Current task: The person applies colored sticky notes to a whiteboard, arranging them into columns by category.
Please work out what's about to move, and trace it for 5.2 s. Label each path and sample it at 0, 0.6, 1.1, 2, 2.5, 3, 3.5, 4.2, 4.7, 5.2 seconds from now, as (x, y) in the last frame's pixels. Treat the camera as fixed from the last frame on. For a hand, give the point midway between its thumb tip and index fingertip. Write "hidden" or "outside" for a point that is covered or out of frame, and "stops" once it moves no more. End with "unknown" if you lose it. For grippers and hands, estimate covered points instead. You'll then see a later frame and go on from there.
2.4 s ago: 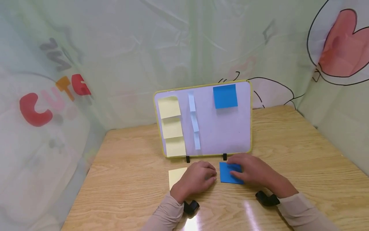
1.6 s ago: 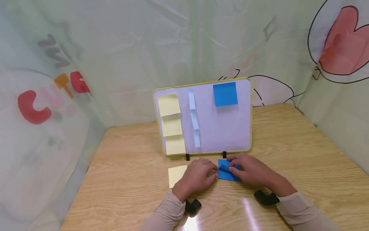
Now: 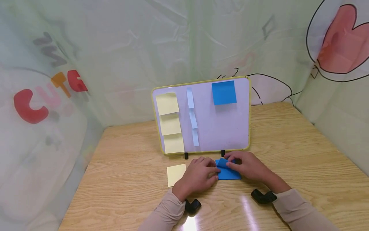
blue square sticky note: (225, 165) (226, 163) (227, 160) (229, 157) (230, 155) (232, 153) (234, 150) (243, 144) (243, 143) (241, 135)
right hand: (235, 165) (235, 162) (238, 157) (241, 153) (244, 151) (246, 149) (250, 145) (259, 140) (259, 139) (256, 132)

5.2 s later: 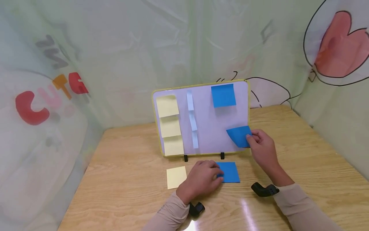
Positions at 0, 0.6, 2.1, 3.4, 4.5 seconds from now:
blue square sticky note: (240, 137) (236, 125) (226, 113) (225, 116) (225, 117)
left hand: (231, 175) (229, 162) (221, 145) (227, 123) (229, 137)
right hand: (255, 134) (250, 123) (238, 117) (234, 121) (236, 121)

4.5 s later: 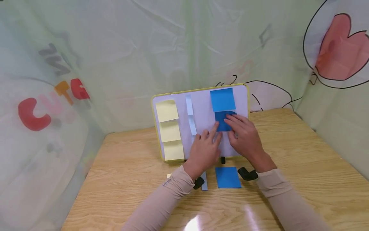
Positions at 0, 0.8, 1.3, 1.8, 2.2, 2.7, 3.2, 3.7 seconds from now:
right hand: (235, 124) (230, 125) (237, 125) (228, 126) (238, 125) (225, 127) (235, 124) (247, 121)

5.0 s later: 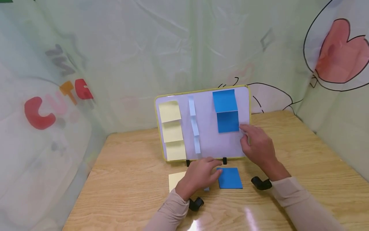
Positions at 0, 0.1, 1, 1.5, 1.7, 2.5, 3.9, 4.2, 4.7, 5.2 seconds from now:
blue square sticky note: (230, 178) (230, 178) (230, 178) (230, 178) (230, 178) (226, 175) (225, 169) (227, 166) (229, 164) (231, 161)
left hand: (230, 167) (229, 168) (227, 176) (227, 178) (228, 179) (224, 178) (227, 182) stops
right hand: (250, 131) (249, 134) (239, 160) (237, 174) (237, 179) (237, 173) (237, 167) (240, 165) (243, 162) (245, 159)

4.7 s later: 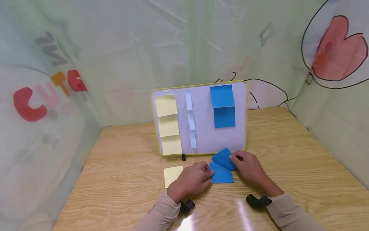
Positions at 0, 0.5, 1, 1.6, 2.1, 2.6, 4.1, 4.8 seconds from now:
blue square sticky note: (224, 159) (226, 157) (229, 154) (239, 147) (234, 144) (232, 140) (224, 132) (225, 132)
left hand: (222, 177) (221, 176) (222, 176) (222, 176) (222, 176) (222, 171) (219, 145) (223, 132)
right hand: (238, 158) (241, 155) (244, 151) (254, 147) (249, 144) (246, 141) (237, 134) (238, 134)

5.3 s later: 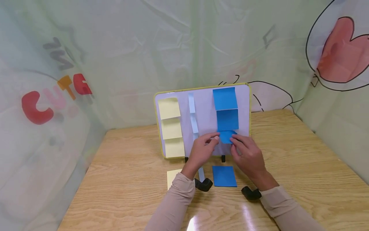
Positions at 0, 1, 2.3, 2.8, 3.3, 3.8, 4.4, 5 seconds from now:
left hand: (228, 135) (228, 138) (229, 142) (227, 149) (227, 151) stops
right hand: (239, 141) (237, 144) (243, 142) (229, 143) (240, 143) (230, 143) (240, 143) (237, 144)

